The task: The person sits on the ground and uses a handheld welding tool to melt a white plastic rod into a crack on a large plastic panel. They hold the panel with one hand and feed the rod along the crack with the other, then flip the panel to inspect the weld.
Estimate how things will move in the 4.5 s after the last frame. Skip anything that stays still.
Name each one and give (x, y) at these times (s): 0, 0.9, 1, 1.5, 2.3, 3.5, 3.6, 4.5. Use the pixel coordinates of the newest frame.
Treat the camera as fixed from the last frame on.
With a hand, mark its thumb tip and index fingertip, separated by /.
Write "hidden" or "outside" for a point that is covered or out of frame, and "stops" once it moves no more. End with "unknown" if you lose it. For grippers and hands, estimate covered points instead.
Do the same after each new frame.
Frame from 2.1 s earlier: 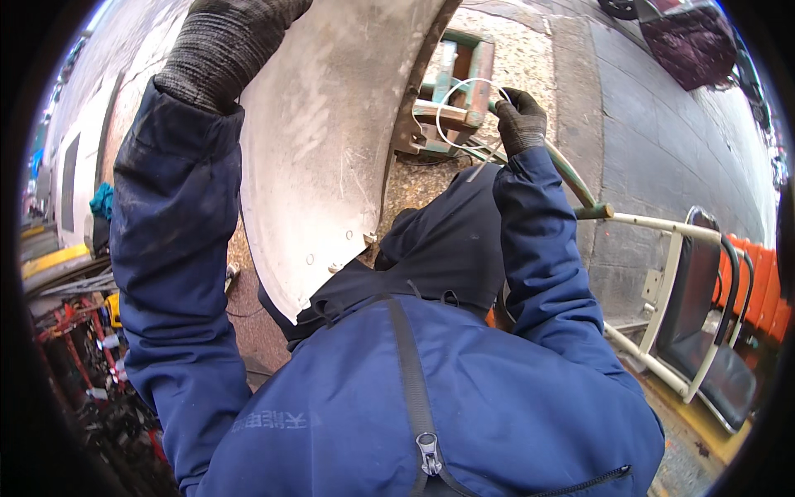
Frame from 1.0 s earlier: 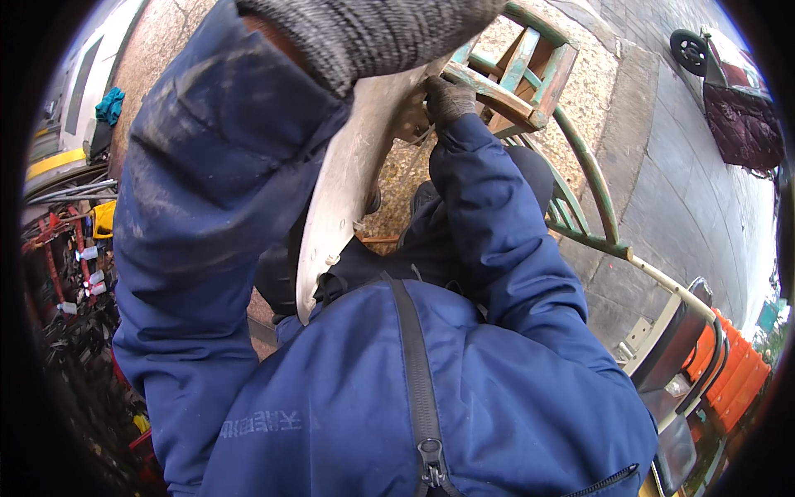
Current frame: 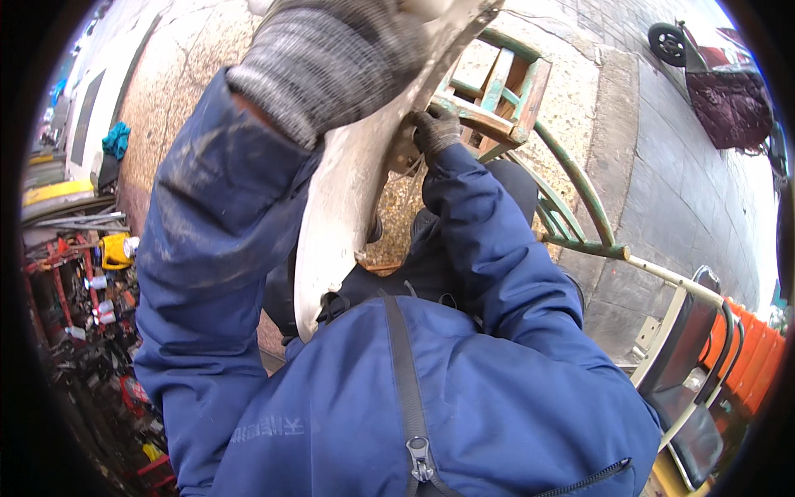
large curved plastic panel: (358, 155) (363, 81) (354, 82) (281, 83) (164, 118) (125, 143) (126, 142) (131, 126)
coiled white plastic welding rod: (414, 165) (420, 134) (421, 131) (426, 109) outside outside outside outside
left hand: (392, 24)/outside (320, 45)/(323, 19) (305, 49)/(306, 20) (189, 80)/(189, 57) (141, 219)/(125, 170) (123, 232)/(113, 181) (124, 232)/(112, 183) (140, 233)/(118, 188)
right hand: (412, 116)/(411, 118) (399, 124)/(401, 123) (398, 125)/(400, 124) (443, 85)/(436, 77) (182, 145)/(136, 101) (149, 141)/(110, 114) (145, 140)/(107, 112) (135, 127)/(93, 82)

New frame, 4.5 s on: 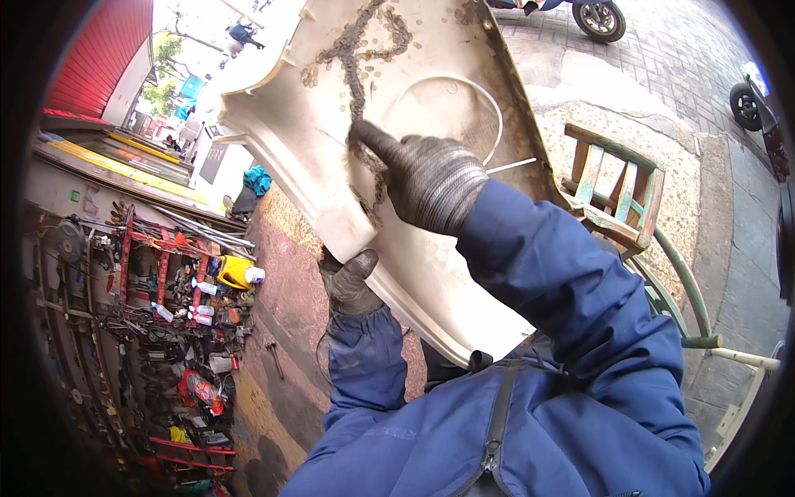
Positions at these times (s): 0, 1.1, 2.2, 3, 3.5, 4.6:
large curved plastic panel: (379, 174) (400, 179) (421, 165) (506, 32) (572, 110) (552, 174)
coiled white plastic welding rod: (466, 81) (495, 37) (548, 52) (502, 105) (582, 245) hidden
left hand: (371, 257)/(345, 215) (378, 255)/(356, 207) (387, 257)/(368, 204) (443, 160)/(429, 123) (526, 265)/(536, 252) (467, 257)/(486, 223)
right hand: (399, 177)/(363, 123) (400, 122)/(381, 56) (436, 99)/(454, 29) (433, 144)/(466, 61) (607, 159)/(584, 139) (512, 244)/(507, 217)

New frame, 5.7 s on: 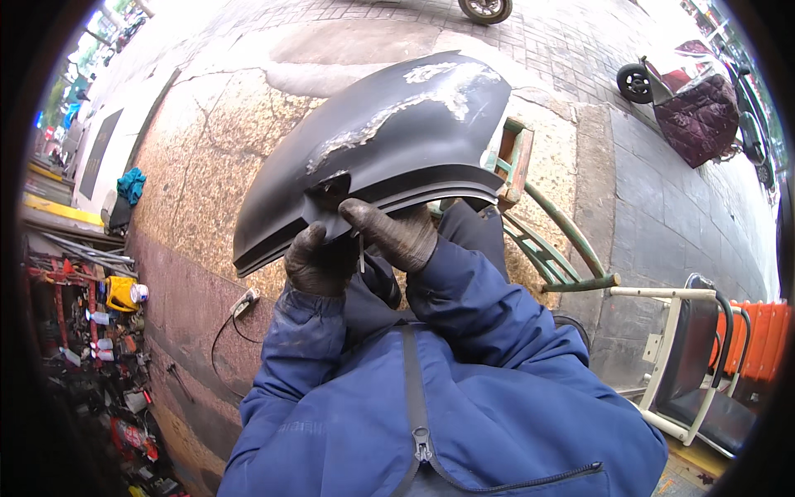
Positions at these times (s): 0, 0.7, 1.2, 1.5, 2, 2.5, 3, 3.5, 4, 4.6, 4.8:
large curved plastic panel: (373, 147) (323, 158) (380, 136) (375, 134) (365, 147) (366, 148) (371, 146) (367, 158) (354, 167) (324, 170) (309, 169)
coiled white plastic welding rod: (361, 258) hidden hidden hidden hidden hidden (370, 248) (367, 262) (386, 243) (407, 223) (410, 226)
left hand: (315, 229)/(336, 197) (330, 230)/(344, 190) (280, 235)/(300, 179) (268, 242)/(282, 183) (266, 257)/(273, 202) (267, 257)/(275, 203) (245, 223)/(274, 183) (250, 203)/(277, 180) (249, 221)/(254, 188) (239, 237)/(237, 190) (237, 239)/(227, 193)
right hand: (350, 211)/(345, 183) (373, 201)/(366, 183) (382, 208)/(371, 179) (484, 147)/(441, 115) (469, 138)/(452, 135) (469, 143)/(454, 138) (451, 127)/(428, 121) (430, 147)/(416, 132) (419, 170)/(403, 150) (438, 163)/(426, 152) (436, 167)/(422, 157)

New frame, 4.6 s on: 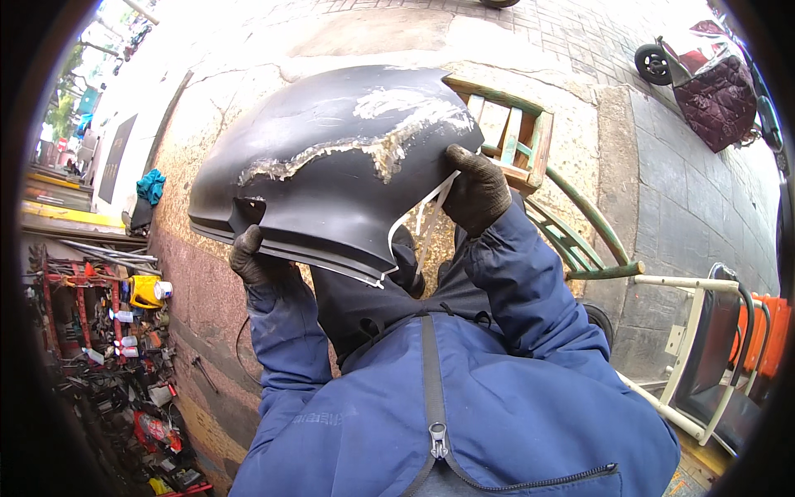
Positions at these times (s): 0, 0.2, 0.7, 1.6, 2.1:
large curved plastic panel: (335, 162) (321, 161) (306, 160) (275, 159) (272, 163)
coiled white plastic welding rod: (424, 211) (427, 215) (429, 207) (372, 131) (363, 139)
left hand: (254, 232)/(250, 186) (252, 235)/(241, 189) (247, 242)/(235, 195) (299, 230)/(306, 165) (311, 228)/(314, 166)
right hand: (453, 149)/(440, 138) (451, 153)/(436, 144) (447, 161)/(439, 154) (352, 218)/(348, 159) (344, 231)/(340, 169)

